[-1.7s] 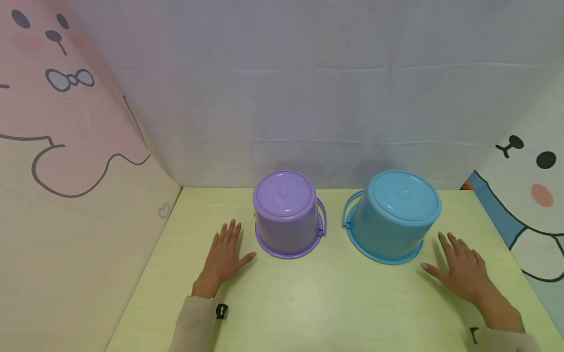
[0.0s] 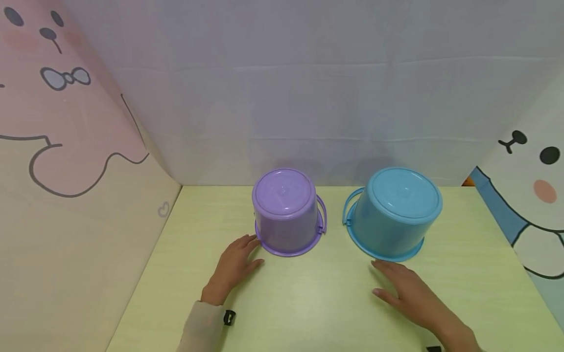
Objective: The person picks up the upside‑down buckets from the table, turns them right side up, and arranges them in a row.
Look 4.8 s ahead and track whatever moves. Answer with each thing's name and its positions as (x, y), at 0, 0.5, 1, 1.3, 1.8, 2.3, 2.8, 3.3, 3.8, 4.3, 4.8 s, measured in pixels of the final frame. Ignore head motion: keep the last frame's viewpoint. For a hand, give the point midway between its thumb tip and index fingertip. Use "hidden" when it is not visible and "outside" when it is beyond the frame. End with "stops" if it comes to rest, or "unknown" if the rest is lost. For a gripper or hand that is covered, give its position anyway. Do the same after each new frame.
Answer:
right hand: (370, 277) (344, 271) (329, 262) (320, 259) (312, 254) (309, 255) (309, 254) (311, 254) stops

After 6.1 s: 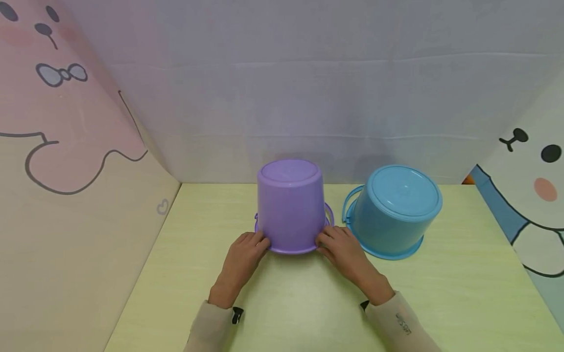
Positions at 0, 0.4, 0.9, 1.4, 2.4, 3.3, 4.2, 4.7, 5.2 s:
left hand: (266, 247) (265, 246) (264, 244) (263, 241) (264, 233) (262, 227) (262, 224) stops
right hand: (317, 249) (318, 248) (318, 246) (319, 243) (320, 233) (321, 228) (323, 221) (336, 230) (328, 235)

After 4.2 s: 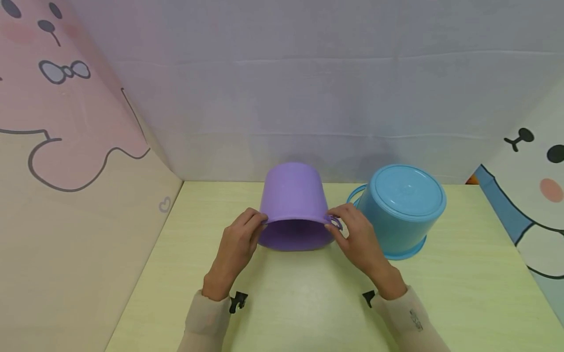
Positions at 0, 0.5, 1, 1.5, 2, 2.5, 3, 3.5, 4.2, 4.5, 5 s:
purple plastic bucket: (294, 207) (295, 208) (294, 208) (293, 208) (293, 209) (295, 213) (296, 217) stops
left hand: (264, 223) (263, 223) (261, 224) (260, 225) (258, 224) (258, 224) (257, 223) (256, 223) (255, 221) stops
right hand: (325, 221) (339, 229) (331, 235) (329, 237) (331, 234) (335, 229) (336, 227) (337, 225) (340, 216) (341, 221) (341, 222)

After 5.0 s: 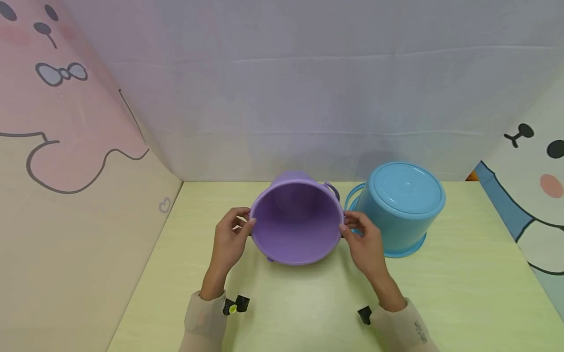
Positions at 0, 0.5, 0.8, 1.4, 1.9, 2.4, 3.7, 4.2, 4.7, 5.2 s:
purple plastic bucket: (296, 218) (296, 218) (296, 217) (295, 215) (296, 215) (297, 213) (294, 205) (293, 202) stops
left hand: (253, 217) (251, 216) (251, 214) (250, 213) (252, 212) (251, 211) (251, 202) (251, 197) stops
right hand: (340, 220) (340, 215) (341, 212) (339, 215) (341, 211) (340, 213) (335, 200) (334, 195) (333, 190) (332, 188)

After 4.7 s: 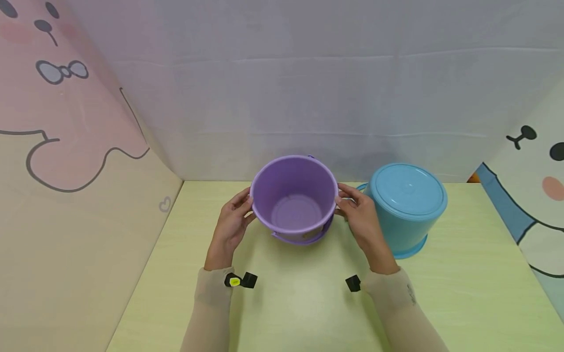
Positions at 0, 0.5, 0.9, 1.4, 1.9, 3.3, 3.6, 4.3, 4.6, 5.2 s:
left hand: (252, 194) (252, 193) (251, 192) (246, 202) (255, 219) (295, 251) (306, 253) (325, 256) (334, 257) (348, 252)
right hand: (335, 191) (334, 188) (333, 188) (337, 197) (340, 216) (362, 243) (371, 246) (394, 248) (402, 248) (419, 247)

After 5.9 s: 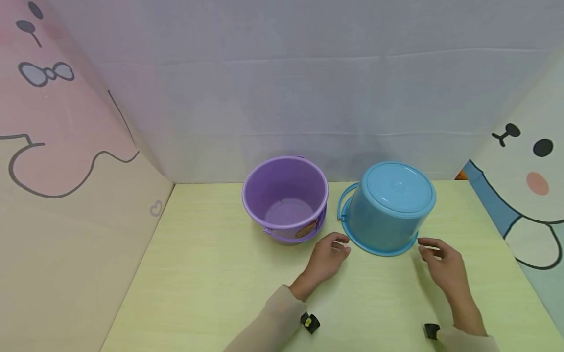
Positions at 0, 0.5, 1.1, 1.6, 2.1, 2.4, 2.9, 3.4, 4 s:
left hand: (348, 245) (353, 249) (355, 252) (356, 254) (355, 254) (354, 253) (353, 252) (348, 253) (349, 254)
right hand: (419, 244) (418, 247) (410, 253) (408, 256) (408, 257) (407, 256) (406, 257) (406, 259) (407, 262)

